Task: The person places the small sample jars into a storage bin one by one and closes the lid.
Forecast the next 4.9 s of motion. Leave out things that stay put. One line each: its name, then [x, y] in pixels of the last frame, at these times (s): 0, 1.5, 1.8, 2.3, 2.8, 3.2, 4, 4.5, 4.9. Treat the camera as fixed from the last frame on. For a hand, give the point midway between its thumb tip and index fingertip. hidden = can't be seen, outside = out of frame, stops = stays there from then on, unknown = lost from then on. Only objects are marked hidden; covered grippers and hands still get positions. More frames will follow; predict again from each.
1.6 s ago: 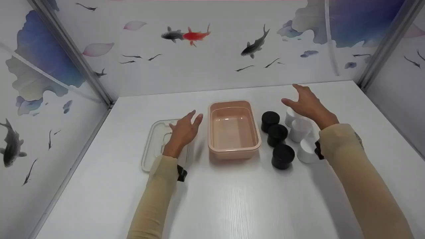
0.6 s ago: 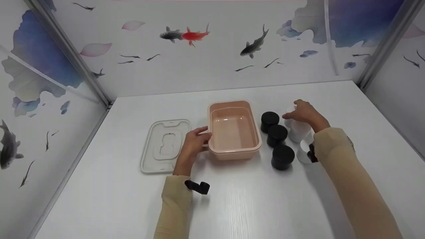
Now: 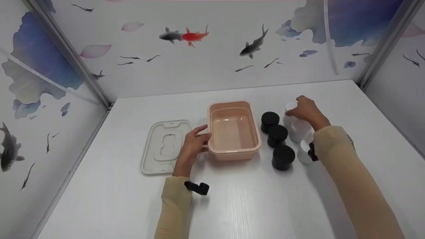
white sample jar: [292, 112] [256, 96] [247, 98] [235, 101] [224, 106] [222, 110] [221, 119] stops
right hand: [294, 107] [258, 93] [249, 94] [236, 99] [226, 103] [225, 109] [226, 118] stops

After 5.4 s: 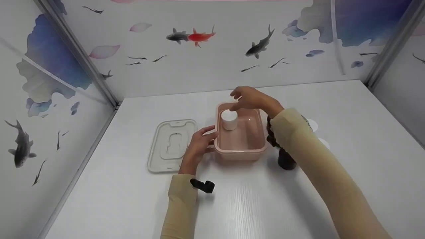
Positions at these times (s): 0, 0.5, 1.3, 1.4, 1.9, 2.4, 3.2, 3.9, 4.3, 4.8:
white sample jar: [313, 125] [313, 125] [313, 125] [313, 125] [313, 125] [306, 130] [307, 129] [306, 118] [295, 115] [275, 111]
right hand: [234, 104] [249, 98] [285, 106] [291, 108] [301, 115] [303, 122] [305, 123] [303, 114] [293, 113] [273, 109]

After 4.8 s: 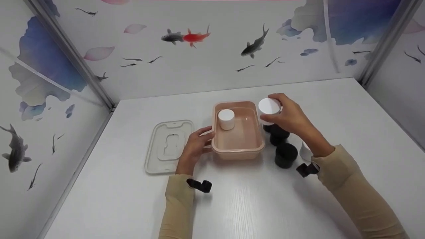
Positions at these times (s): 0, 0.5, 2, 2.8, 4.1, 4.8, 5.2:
white sample jar: [269, 110] [257, 109] [229, 123] [226, 132] stops
right hand: [268, 108] [255, 106] [230, 122] [227, 126] [233, 123] [254, 113] [264, 120]

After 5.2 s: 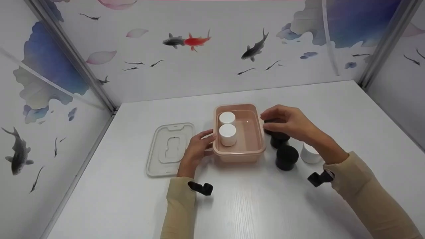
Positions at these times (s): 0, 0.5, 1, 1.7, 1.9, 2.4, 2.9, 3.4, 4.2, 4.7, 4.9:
white sample jar: [311, 153] [311, 153] [311, 153] [313, 150] [314, 149] [313, 142] [310, 131] [301, 127] [268, 127] [252, 127] [248, 129]
right hand: [264, 122] [297, 125] [311, 134] [314, 149] [314, 149] [313, 141] [308, 129] [299, 125] [268, 125] [252, 126] [248, 127]

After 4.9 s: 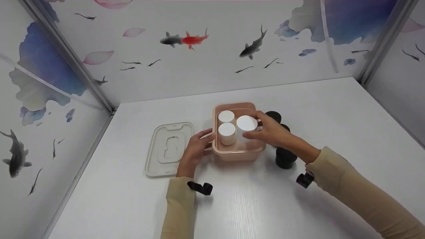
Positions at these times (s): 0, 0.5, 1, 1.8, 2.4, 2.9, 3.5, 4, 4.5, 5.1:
white sample jar: [246, 128] [239, 132] [233, 139] [228, 140] stops
right hand: [247, 126] [239, 130] [234, 140] [232, 143] [232, 142] [235, 143] [239, 144] [246, 135] [262, 132] [285, 144]

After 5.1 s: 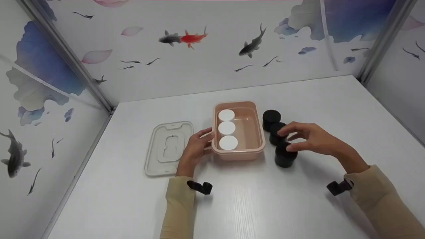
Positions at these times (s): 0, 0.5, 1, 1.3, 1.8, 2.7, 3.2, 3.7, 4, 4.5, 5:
black sample jar: [286, 155] [286, 155] [285, 155] [284, 155] [283, 146] [270, 123] [261, 111] [249, 106] [246, 104] [243, 110] [242, 116]
right hand: [285, 142] [290, 147] [286, 152] [285, 153] [284, 142] [272, 117] [263, 108] [250, 102] [248, 101] [246, 108] [243, 116]

